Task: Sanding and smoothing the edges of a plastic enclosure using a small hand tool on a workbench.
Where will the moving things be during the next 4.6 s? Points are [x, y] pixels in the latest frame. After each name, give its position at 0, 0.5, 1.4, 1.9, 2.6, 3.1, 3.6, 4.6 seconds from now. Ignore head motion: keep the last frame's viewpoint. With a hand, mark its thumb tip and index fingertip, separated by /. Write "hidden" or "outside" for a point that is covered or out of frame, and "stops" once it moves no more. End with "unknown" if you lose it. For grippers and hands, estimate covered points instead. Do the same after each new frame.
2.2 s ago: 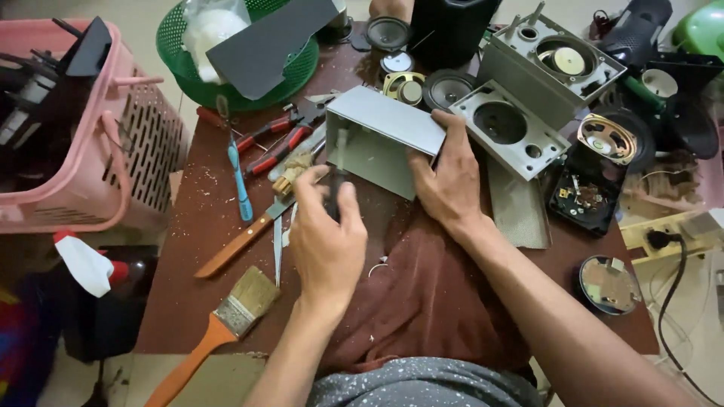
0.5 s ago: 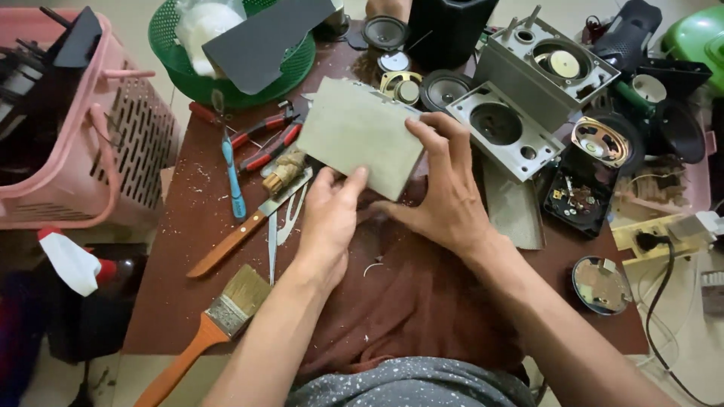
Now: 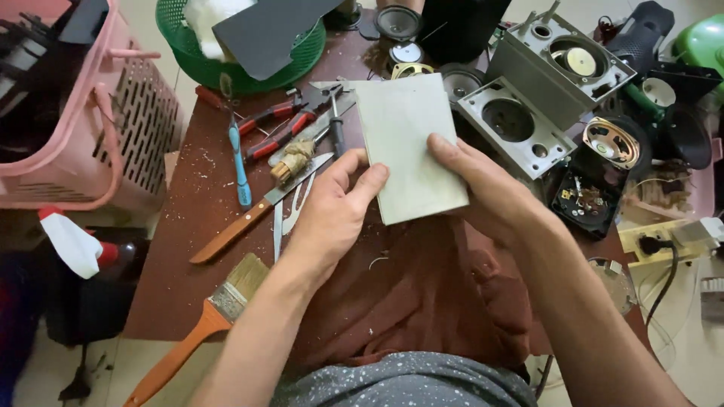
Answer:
grey plastic speaker enclosure: [409, 147] [429, 126] [411, 120] [418, 123] [406, 134] [413, 130] [434, 119] [416, 128]
blue toothbrush: [236, 145] [236, 145] [374, 202] [372, 199] [337, 152] [356, 195] [253, 147] [289, 143]
left hand: [394, 166]/[404, 161] [315, 197]/[318, 193] [368, 198]/[380, 198] [306, 194]/[312, 172] [321, 181]/[331, 168] [343, 207]/[357, 197] [275, 179]/[244, 154] [286, 189]/[295, 177]
right hand: [429, 135]/[415, 140] [458, 116]/[445, 129] [435, 105]/[425, 119] [449, 112]/[427, 129] [444, 107]/[422, 136] [448, 110]/[430, 137] [484, 108]/[449, 133] [454, 111]/[428, 138]

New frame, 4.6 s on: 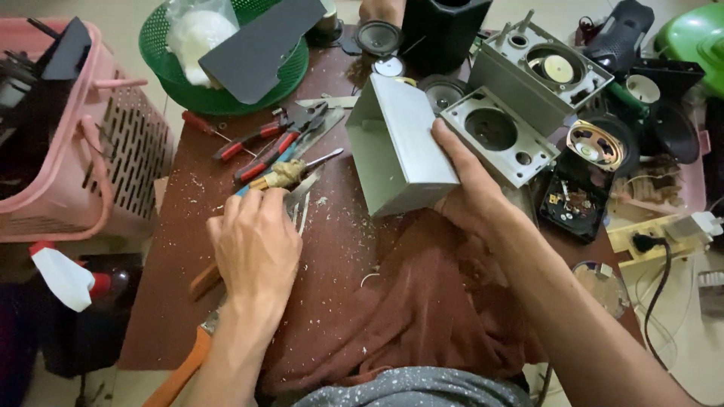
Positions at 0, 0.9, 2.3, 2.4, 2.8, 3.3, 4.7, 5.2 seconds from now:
grey plastic speaker enclosure: [400, 144] [344, 164] [383, 134] [385, 140] [399, 150] [414, 137] [335, 143] [407, 152]
knife with wooden handle: [251, 237] [307, 221] [382, 213] [377, 221] [334, 236] [320, 239] [318, 231] [294, 214]
left hand: [276, 210]/[285, 197] [345, 197]/[346, 203] [405, 160]/[386, 163] [400, 166]/[387, 165] [352, 177]/[351, 186] [344, 163]/[331, 174] [300, 210]/[306, 180] [343, 199]/[340, 172]
right hand: [437, 126]/[414, 152] [383, 135]/[398, 135] [371, 222]/[456, 134] [384, 208]/[454, 134] [400, 194]/[458, 156] [441, 168]/[471, 151] [382, 135]/[394, 122] [431, 180]/[467, 149]

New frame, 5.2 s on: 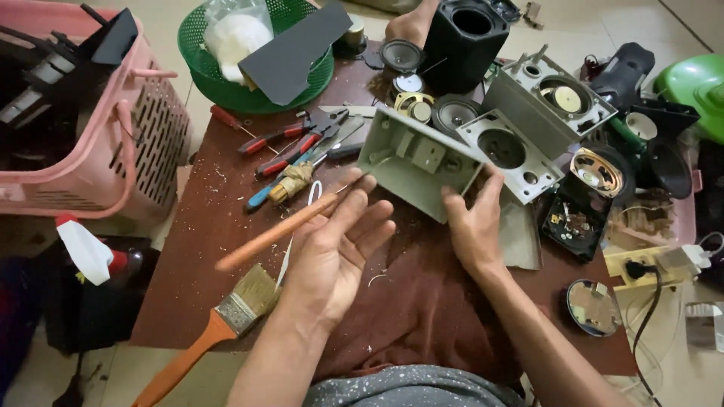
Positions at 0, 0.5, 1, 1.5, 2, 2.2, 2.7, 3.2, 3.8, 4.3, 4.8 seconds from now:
grey plastic speaker enclosure: [420, 162] [409, 168] [407, 163] stops
knife with wooden handle: [317, 207] [366, 210] [394, 238] [393, 237] [384, 225] [388, 239] [376, 223] [356, 211] [345, 201] [350, 220] [343, 214]
left hand: [361, 198]/[359, 174] [379, 194]/[379, 185] [404, 216]/[405, 213] [392, 221]/[401, 217] [377, 209]/[391, 199] [392, 221]/[404, 211] [385, 206]/[392, 197] [370, 193]/[369, 188] [360, 188]/[367, 181] [353, 202]/[360, 190] [347, 191]/[350, 186]
right hand: [441, 190]/[476, 164] [436, 204]/[478, 147] [429, 209]/[471, 147] [427, 210]/[465, 147] [423, 208]/[465, 144] [426, 207]/[468, 144] [431, 208]/[468, 145] [435, 209]/[472, 146] [429, 211]/[469, 144] [423, 209]/[464, 146] [421, 210]/[462, 144]

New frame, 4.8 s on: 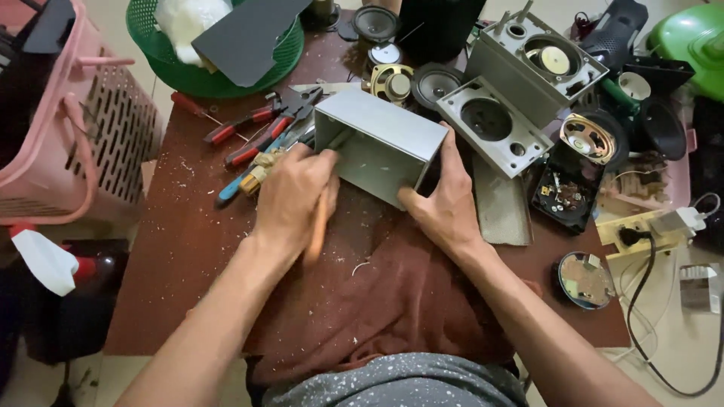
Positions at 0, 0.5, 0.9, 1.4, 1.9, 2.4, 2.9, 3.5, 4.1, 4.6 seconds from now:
left hand: [326, 177]/[328, 171] [325, 176]/[325, 177] [327, 176]/[328, 174] [335, 178]/[334, 185] [338, 186]/[339, 188] [325, 177]/[329, 175] [333, 179]/[336, 180] [336, 181]/[337, 182] [332, 168]/[329, 178] [334, 181]/[337, 182]

